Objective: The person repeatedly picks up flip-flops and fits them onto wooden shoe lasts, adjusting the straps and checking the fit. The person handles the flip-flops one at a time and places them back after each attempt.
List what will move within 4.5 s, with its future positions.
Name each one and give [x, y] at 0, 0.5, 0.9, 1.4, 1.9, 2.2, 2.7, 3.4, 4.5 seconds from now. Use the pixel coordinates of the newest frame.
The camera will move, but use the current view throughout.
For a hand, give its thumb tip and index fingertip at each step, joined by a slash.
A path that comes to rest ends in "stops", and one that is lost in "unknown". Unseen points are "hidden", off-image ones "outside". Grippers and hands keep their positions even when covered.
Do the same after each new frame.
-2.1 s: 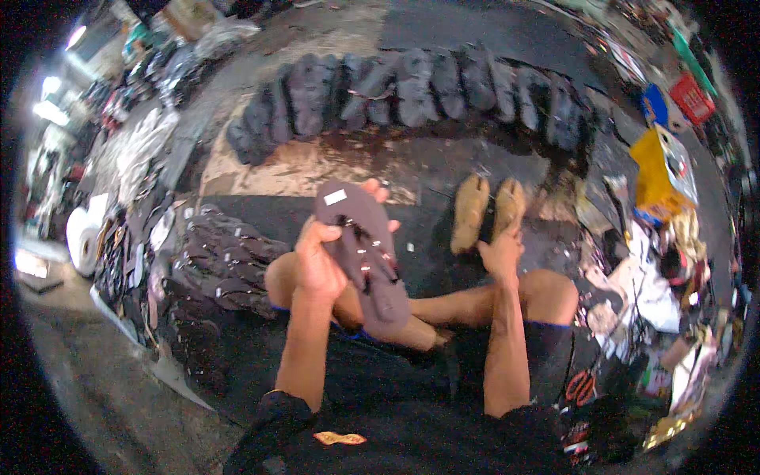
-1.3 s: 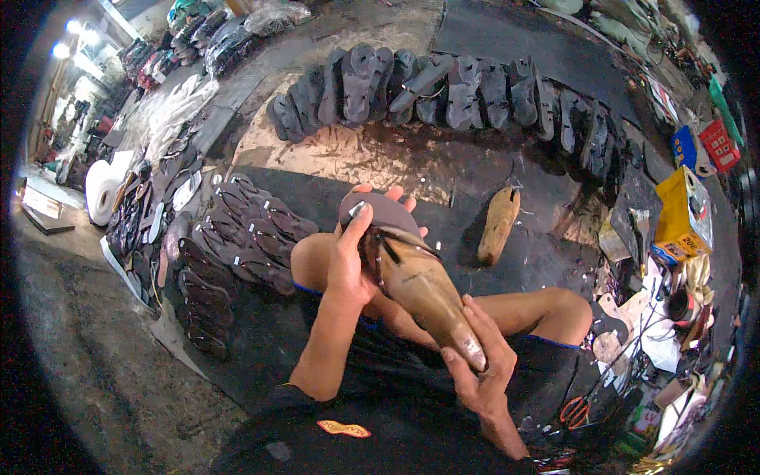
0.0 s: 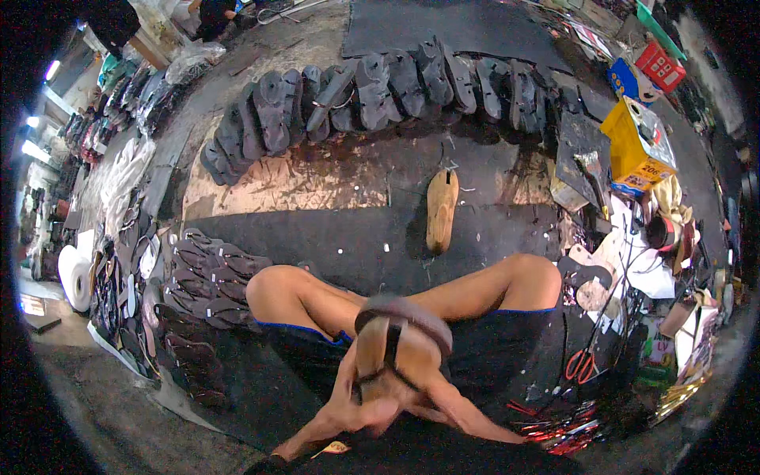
wooden shoe last: [398, 360] [424, 303] [376, 307] [401, 304] [480, 198] stops
brown flip-flop: [401, 332] [402, 280] [349, 282] [326, 231] [399, 281] [283, 241] [243, 347] [239, 334] [239, 334]
brown flip-flop: hidden hidden hidden hidden hidden hidden hidden [397, 299] [328, 231]
left hand: [358, 374]/[372, 344] [384, 318]/[392, 305] [396, 315]/[427, 309] [317, 241]/[357, 234] [368, 285]/[422, 279] [291, 305]/[279, 281] [257, 355]/[254, 354] [372, 312]/[378, 295] [278, 217]/[289, 180]
right hand: [402, 359]/[389, 358] [412, 370]/[435, 295] [389, 383]/[418, 282] [420, 317]/[451, 250] [395, 243]/[377, 173] [400, 164]/[385, 117] [532, 70]/[542, 63] [427, 299]/[422, 252] [469, 212]/[492, 195]

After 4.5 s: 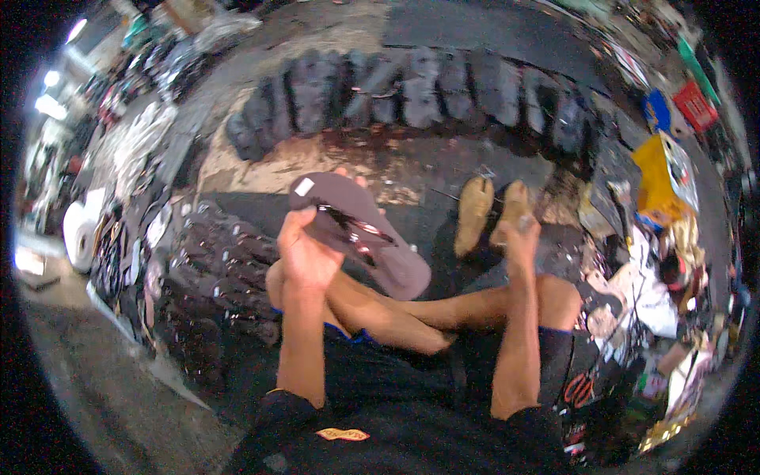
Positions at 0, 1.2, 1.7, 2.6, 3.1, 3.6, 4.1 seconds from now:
wooden shoe last: [513, 214] [389, 287] [396, 378] [442, 324] [405, 329] [422, 320] hidden
brown flip-flop: [360, 234] [380, 257] [420, 354] [416, 300] [373, 300] [370, 230] [404, 260]
left hand: [308, 214]/[322, 174] [373, 290]/[394, 277] [362, 379]/[404, 368] [403, 336]/[411, 324] [415, 330]/[449, 327] [352, 247]/[402, 244] [377, 278]/[434, 277]
right hand: [496, 226]/[520, 211] [401, 351]/[414, 308] [442, 386]/[426, 396] [442, 390]/[436, 326] [413, 414]/[441, 310] [427, 364]/[483, 285] [456, 248]/[464, 190]

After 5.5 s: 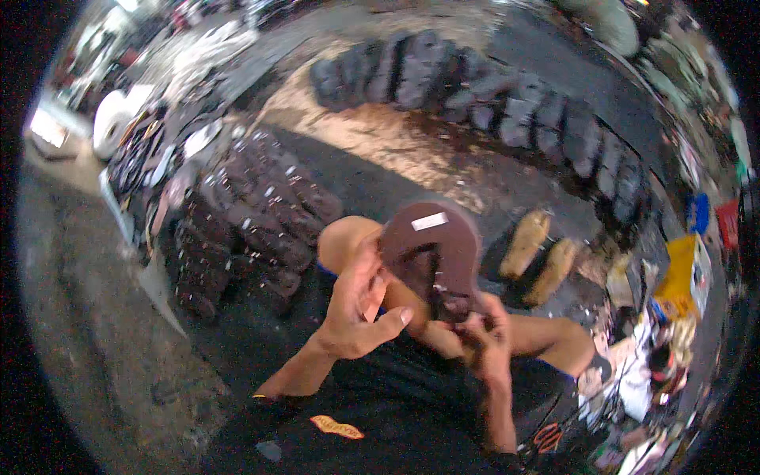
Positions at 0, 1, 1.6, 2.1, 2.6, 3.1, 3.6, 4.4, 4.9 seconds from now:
wooden shoe last: [525, 245] [525, 245] [533, 245] [474, 297] [451, 292] [432, 326] [436, 373] [477, 356] [484, 281]
brown flip-flop: [432, 261] [482, 343] [441, 249] [405, 206] [443, 258] [449, 304] [465, 349] [445, 328] [492, 257]
left hand: [404, 297]/[391, 225] [473, 344]/[494, 335] [438, 233]/[449, 200] [396, 163]/[384, 135] [453, 237]/[445, 191] [425, 311]/[442, 315] [436, 395]/[454, 345] [432, 351]/[437, 355] [444, 291]/[458, 275]
right hand: [469, 319]/[475, 296] [493, 352]/[521, 318] [513, 252]/[535, 239] [480, 367]/[511, 320] [446, 350]/[479, 311] [468, 357]/[462, 336] [446, 388]/[435, 400] [479, 407]/[463, 359] [444, 348]/[518, 290]

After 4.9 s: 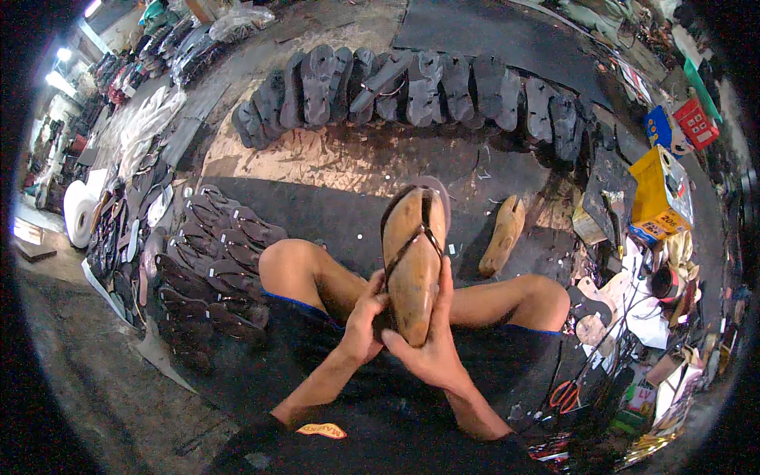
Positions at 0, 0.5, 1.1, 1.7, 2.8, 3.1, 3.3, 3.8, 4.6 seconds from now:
wooden shoe last: [414, 264] [476, 231] [464, 240] [464, 240] [464, 240] [464, 240] [464, 240] [464, 240] [412, 284]
brown flip-flop: [416, 237] [359, 208] [215, 265] [223, 342] [230, 354] stops
brown flip-flop: [381, 82] [381, 82] [393, 70] [408, 56] [404, 326] [405, 323] [408, 328] [408, 327] [327, 214]
left hand: [378, 284]/[393, 264] [355, 256]/[324, 217] [227, 308]/[220, 298] [247, 343]/[228, 342] [393, 343]/[404, 328] [404, 338]/[416, 332] [401, 343]/[413, 340] [399, 340]/[407, 334] [306, 185]/[317, 161]
right hand: [389, 337]/[449, 262] [456, 244]/[486, 216] [361, 142]/[349, 122] [492, 121]/[493, 99] [443, 337]/[427, 301] [431, 302]/[427, 301] [427, 313]/[422, 307] [430, 302]/[420, 282] [436, 344]/[448, 287]

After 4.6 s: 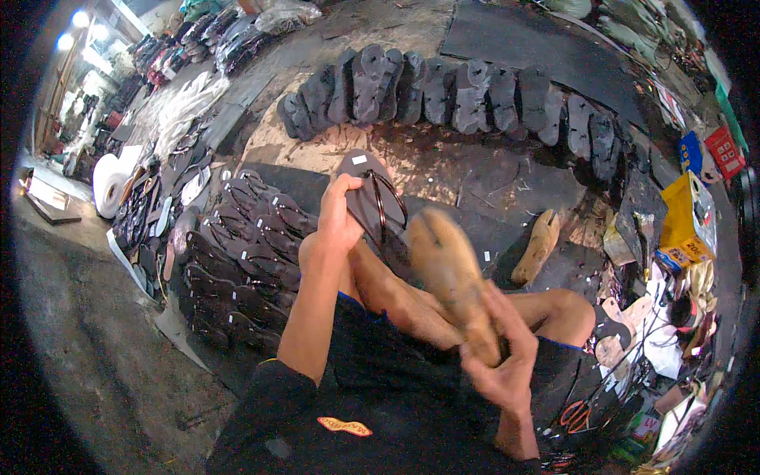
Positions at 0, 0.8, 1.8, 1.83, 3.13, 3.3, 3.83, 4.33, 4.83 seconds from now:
wooden shoe last: [454, 283] [421, 295] [448, 298] [459, 304] [509, 231] [499, 236] stops
brown flip-flop: [375, 208] [430, 261] [463, 271] [469, 270] [422, 204] [433, 226] [239, 223] [303, 192] [303, 192]
brown flip-flop: hidden hidden hidden hidden hidden hidden hidden [616, 122] [452, 299]
left hand: [358, 177]/[370, 156] [411, 287]/[432, 289] [454, 313]/[440, 283] [458, 313]/[448, 284] [406, 245]/[378, 211] [427, 272]/[404, 231] [272, 248]/[268, 238] [304, 230]/[303, 223] [440, 308]/[442, 275]
right hand: [469, 344]/[488, 289] [425, 345]/[444, 305] [435, 367]/[480, 316] [427, 371]/[485, 311] [490, 253]/[516, 225] [501, 217]/[503, 204] [555, 140]/[545, 111] [640, 178]/[641, 170] [471, 306]/[482, 274]

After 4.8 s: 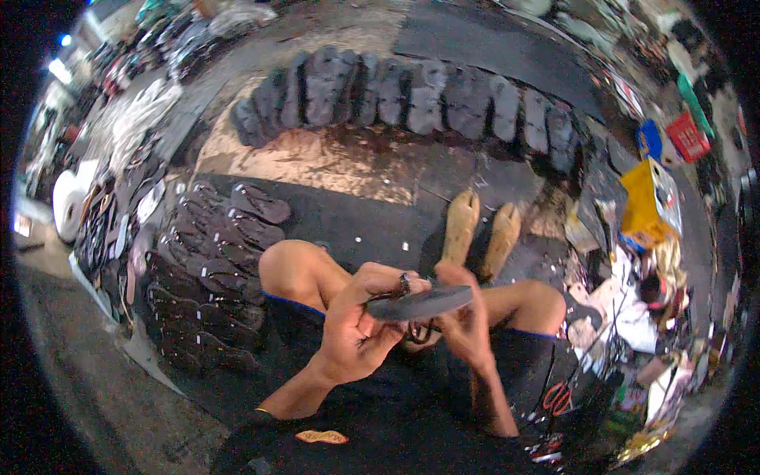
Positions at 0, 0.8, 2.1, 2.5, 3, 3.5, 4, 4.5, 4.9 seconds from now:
wooden shoe last: [501, 240] [501, 240] [433, 293] [408, 301] [404, 286] [381, 341] [402, 350] [439, 303] [420, 312]
brown flip-flop: [419, 304] [440, 325] [324, 223] [361, 238] [378, 255] [402, 318] [415, 315] [422, 276] [386, 286]
left hand: [410, 316]/[408, 282] [430, 350]/[429, 341] [288, 195]/[279, 173] [345, 213]/[349, 190] [365, 244]/[387, 239] [359, 321]/[393, 323] [394, 364]/[401, 325] [397, 317]/[401, 315] [383, 334]/[401, 334]
right hand: [438, 308]/[447, 275] [455, 352]/[459, 326] [472, 328]/[468, 303] [420, 348]/[443, 309] [402, 331]/[423, 298] [426, 343]/[402, 349] [416, 347]/[404, 349] [414, 372]/[438, 311] [420, 398]/[431, 314]

